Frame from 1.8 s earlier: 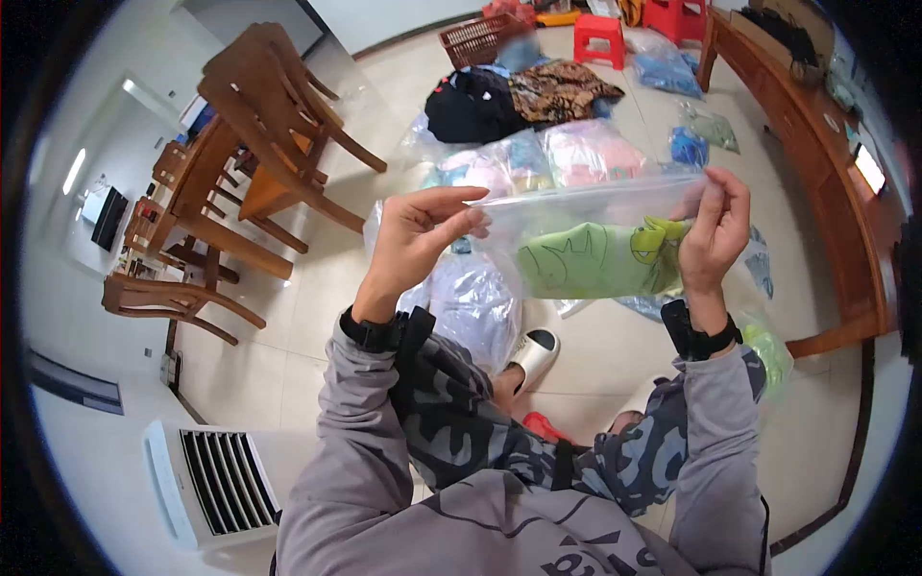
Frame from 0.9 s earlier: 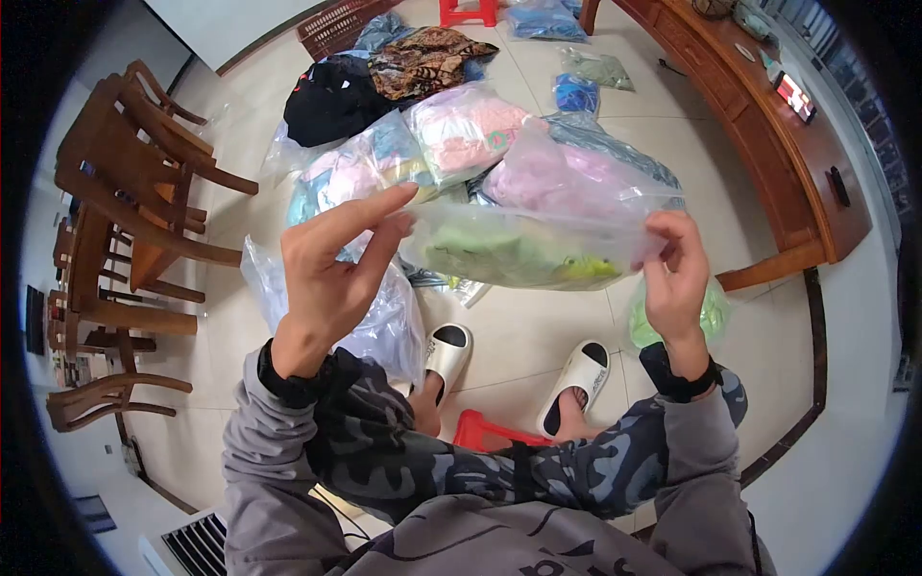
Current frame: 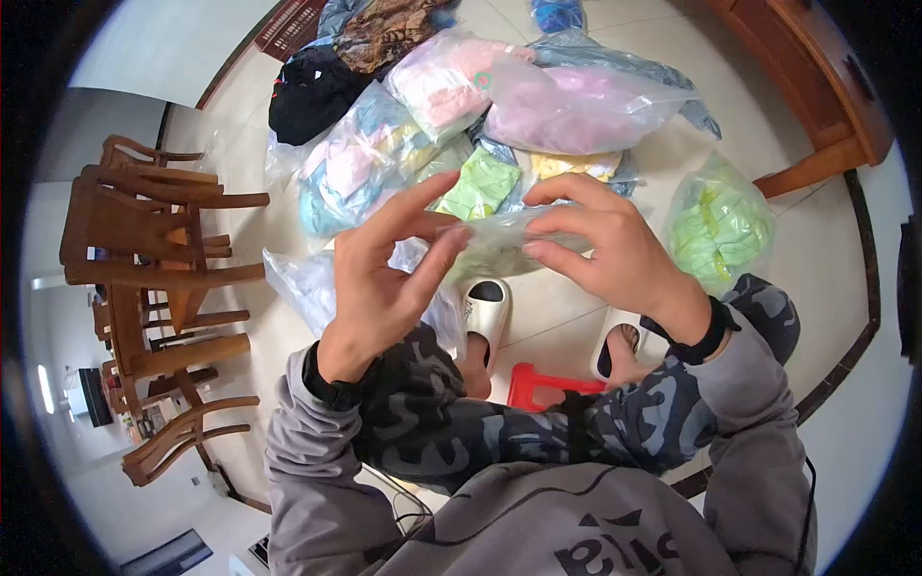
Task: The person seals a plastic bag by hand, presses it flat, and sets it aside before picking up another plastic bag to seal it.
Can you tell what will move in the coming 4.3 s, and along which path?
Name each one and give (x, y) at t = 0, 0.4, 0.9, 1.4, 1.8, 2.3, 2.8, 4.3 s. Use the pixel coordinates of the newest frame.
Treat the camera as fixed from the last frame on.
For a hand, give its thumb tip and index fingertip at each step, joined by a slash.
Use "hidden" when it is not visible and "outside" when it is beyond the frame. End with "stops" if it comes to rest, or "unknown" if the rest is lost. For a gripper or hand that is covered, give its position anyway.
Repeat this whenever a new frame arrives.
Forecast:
clear zip bag with green printed garment: (501, 245) (503, 273) (507, 269) (511, 273) (512, 276) (511, 287) (522, 243) (525, 263)
left hand: (458, 239)/(451, 177) (483, 255)/(479, 195) (486, 256)/(483, 244) (490, 264)/(480, 259) (499, 259)/(501, 243) (495, 260)/(493, 249) (509, 282)/(528, 257) (491, 277)/(501, 268)
right hand: (539, 246)/(538, 230) (528, 256)/(536, 242) (531, 246)/(534, 232) (528, 254)/(527, 246) (528, 257)/(521, 246) (529, 249)/(521, 251) (532, 238)/(535, 261) (562, 244)/(566, 260)

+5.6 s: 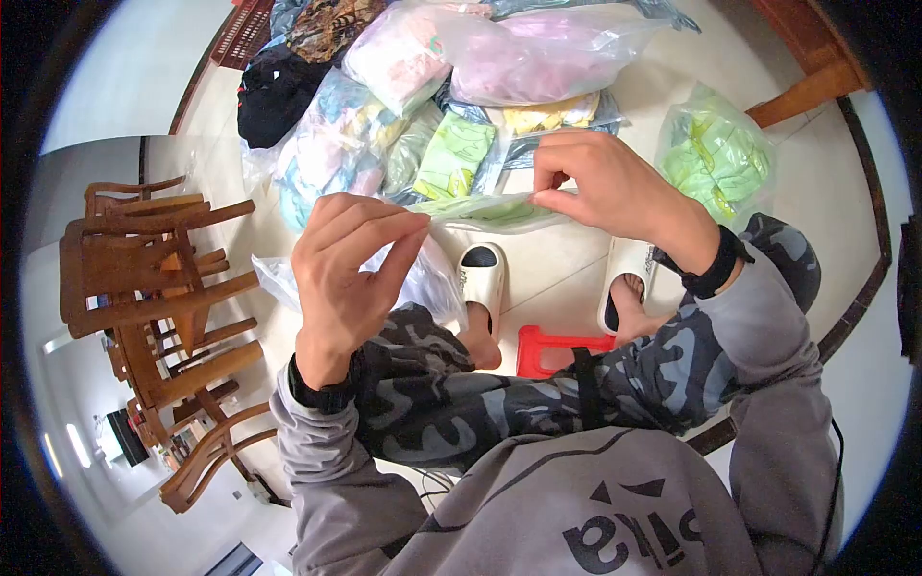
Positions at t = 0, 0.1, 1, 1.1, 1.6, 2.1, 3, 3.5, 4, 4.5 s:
clear zip bag with green printed garment: (483, 213) (485, 215) (464, 198) (470, 195) (465, 239) (450, 252) (456, 253) (470, 263) stops
left hand: (415, 233)/(417, 219) (406, 233)/(409, 220) (339, 213)/(335, 200) (349, 212)/(346, 198) (404, 250)/(402, 237) (412, 249)/(408, 236) (428, 240)/(423, 231) (433, 244)/(422, 239) (442, 247)/(432, 237) (434, 237)/(430, 227)
right hand: (543, 195)/(555, 186) (550, 194)/(562, 185) (598, 162)/(612, 154) (608, 163)/(620, 157) (534, 212)/(538, 200) (480, 223)/(478, 213) (462, 228)/(454, 216) (461, 229)/(445, 218) (473, 237)/(470, 227) (468, 224)/(463, 209)

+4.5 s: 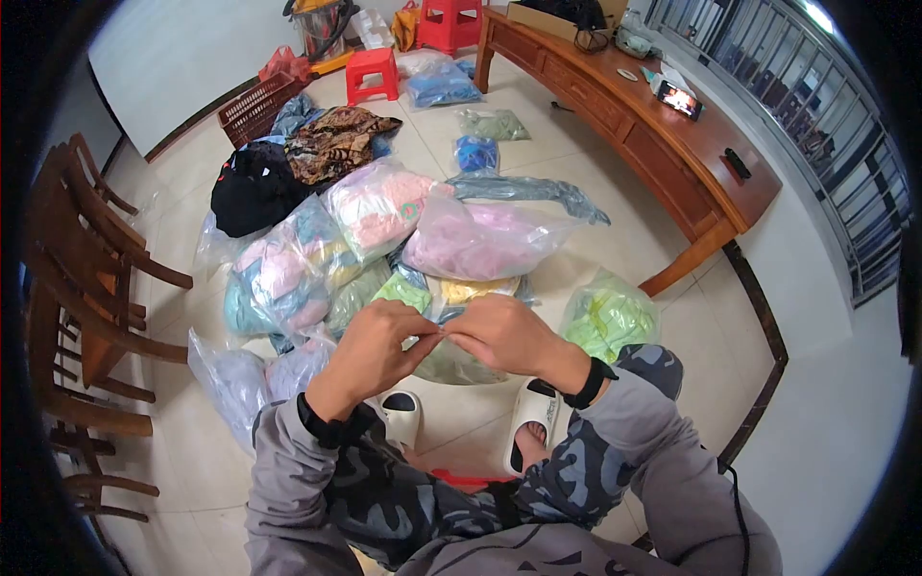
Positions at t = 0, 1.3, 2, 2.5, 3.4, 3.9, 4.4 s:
clear zip bag with green printed garment: (455, 361) (434, 346) (432, 344) (430, 329) (414, 315) (418, 309) (419, 298)
left hand: (434, 343)/(432, 336) (434, 330)/(428, 324) (427, 322)/(421, 317) (412, 311)/(406, 306) (374, 282)/(374, 284) (365, 275)/(366, 277) (335, 255)/(341, 256)
right hand: (456, 339)/(456, 328) (451, 335)/(449, 326) (461, 328)/(463, 322) (472, 317)/(477, 312) (484, 308)/(490, 305) (499, 297)/(501, 292) (521, 275)/(520, 271)

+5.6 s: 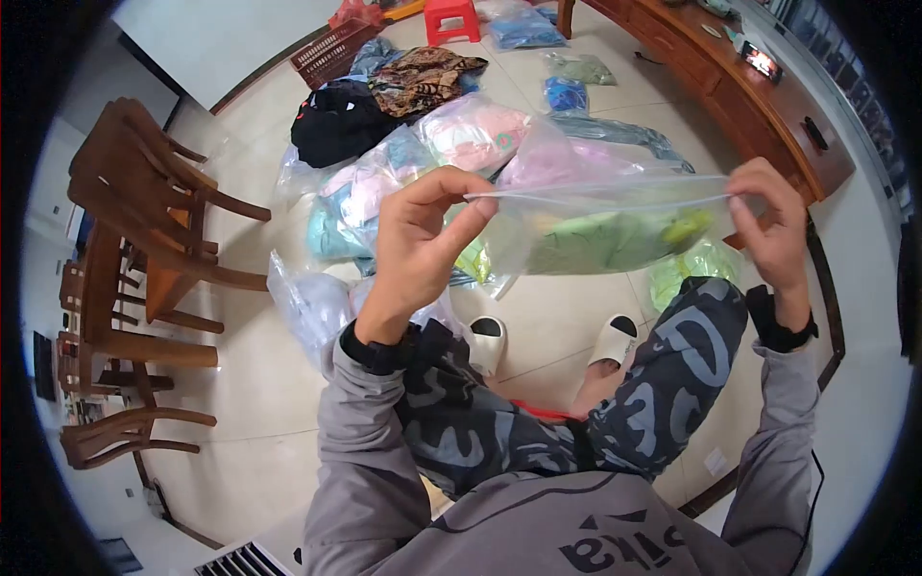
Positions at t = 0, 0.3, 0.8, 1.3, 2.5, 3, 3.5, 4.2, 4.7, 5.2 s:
clear zip bag with green printed garment: (605, 230) (528, 243) (553, 244) (551, 228) (547, 229) (547, 242) (549, 246) (552, 245) (548, 252) (549, 253)
left hand: (492, 207)/(492, 193) (502, 204)/(502, 193) (531, 204)/(532, 196) (532, 195)/(540, 185) (530, 209)/(534, 198) (536, 219)/(534, 211) (538, 218)/(535, 214) (536, 235)/(540, 224) (539, 241)/(545, 230) (540, 241)/(544, 232)
right hand: (734, 200)/(732, 193) (601, 257)/(585, 234) (564, 211)/(551, 204) (574, 237)/(548, 197) (568, 226)/(549, 211) (565, 221)/(564, 215) (565, 221)/(564, 214) (566, 230)/(566, 221) (564, 236)/(565, 228) (564, 240)/(565, 232)

